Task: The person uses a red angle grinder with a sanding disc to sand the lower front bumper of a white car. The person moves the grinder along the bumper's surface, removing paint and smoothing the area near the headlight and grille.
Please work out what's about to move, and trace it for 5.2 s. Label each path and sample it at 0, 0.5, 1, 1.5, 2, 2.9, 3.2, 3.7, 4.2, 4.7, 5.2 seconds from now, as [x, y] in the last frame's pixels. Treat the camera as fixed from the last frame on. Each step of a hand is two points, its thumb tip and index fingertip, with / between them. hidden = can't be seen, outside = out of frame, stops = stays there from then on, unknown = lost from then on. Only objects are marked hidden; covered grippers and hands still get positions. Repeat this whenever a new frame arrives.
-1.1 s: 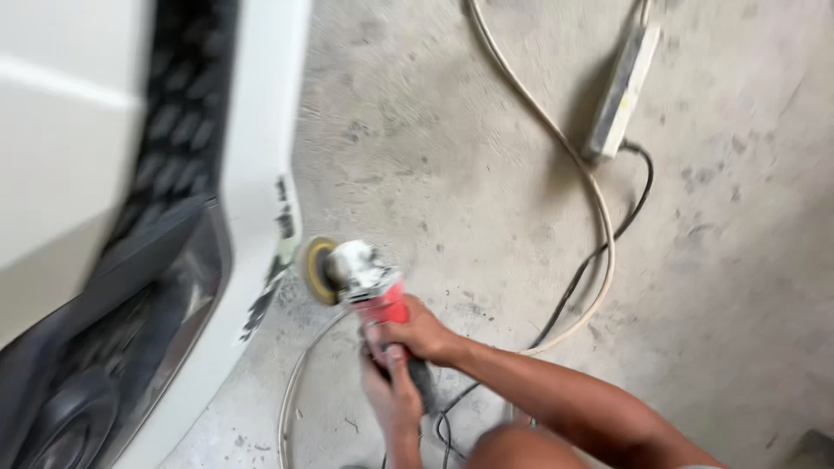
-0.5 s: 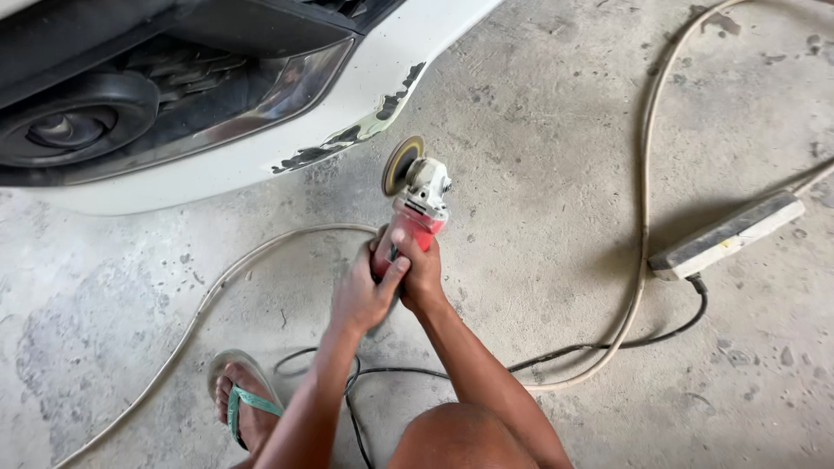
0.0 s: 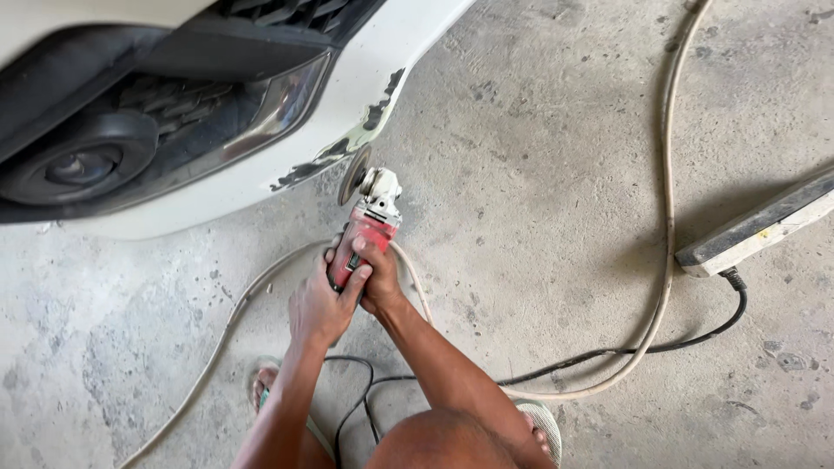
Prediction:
red angle grinder with sanding disc: [367, 234] [393, 227] [386, 221] [361, 238] [351, 249] [386, 239] [379, 252] [378, 276] [335, 241] [326, 236] [358, 216]
left hand: [371, 267]/[335, 256] [403, 261]/[362, 259] [392, 254]/[345, 248] [359, 273]/[321, 268] [346, 287]/[316, 276] [357, 270]/[372, 274] [362, 289]/[385, 301] [360, 313]/[387, 289] [335, 278]/[377, 259] [332, 279]/[377, 260] [332, 263]/[380, 240]
right hand: [351, 242]/[344, 235] [376, 237]/[372, 235] [372, 228]/[361, 232] [349, 248]/[331, 241] [335, 261]/[321, 271] [356, 248]/[372, 246] [347, 271]/[364, 256] [349, 304]/[360, 275] [286, 271]/[333, 248] [274, 268]/[324, 244] [320, 240]/[364, 223]

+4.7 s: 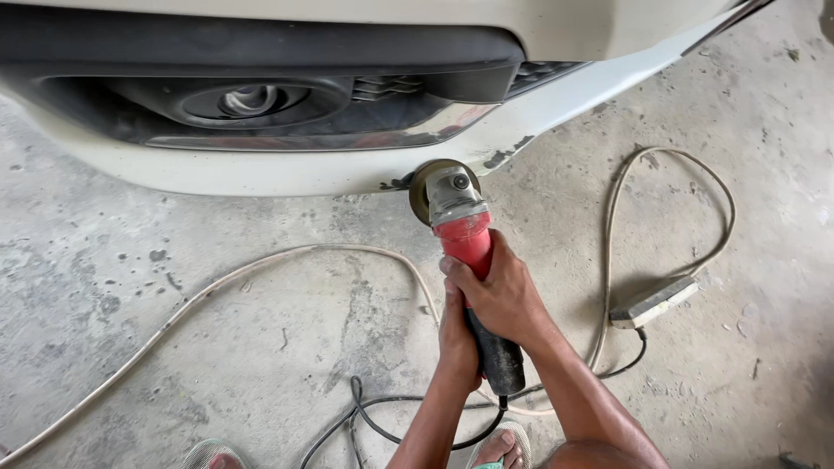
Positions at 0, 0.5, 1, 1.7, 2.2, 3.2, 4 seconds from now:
red angle grinder with sanding disc: [467, 244] [510, 234] [507, 236] [471, 293] [418, 271] [466, 261] [537, 228]
left hand: [452, 283]/[479, 274] [467, 268]/[497, 258] [488, 261]/[517, 288] [456, 322]/[475, 314] [381, 300]/[402, 295] [432, 292]/[454, 295] [517, 250]/[524, 256]
right hand: [446, 261]/[468, 250] [488, 246]/[507, 241] [491, 241]/[490, 243] [459, 315]/[455, 289] [390, 285]/[421, 269] [436, 275]/[462, 257] [515, 241]/[521, 229]

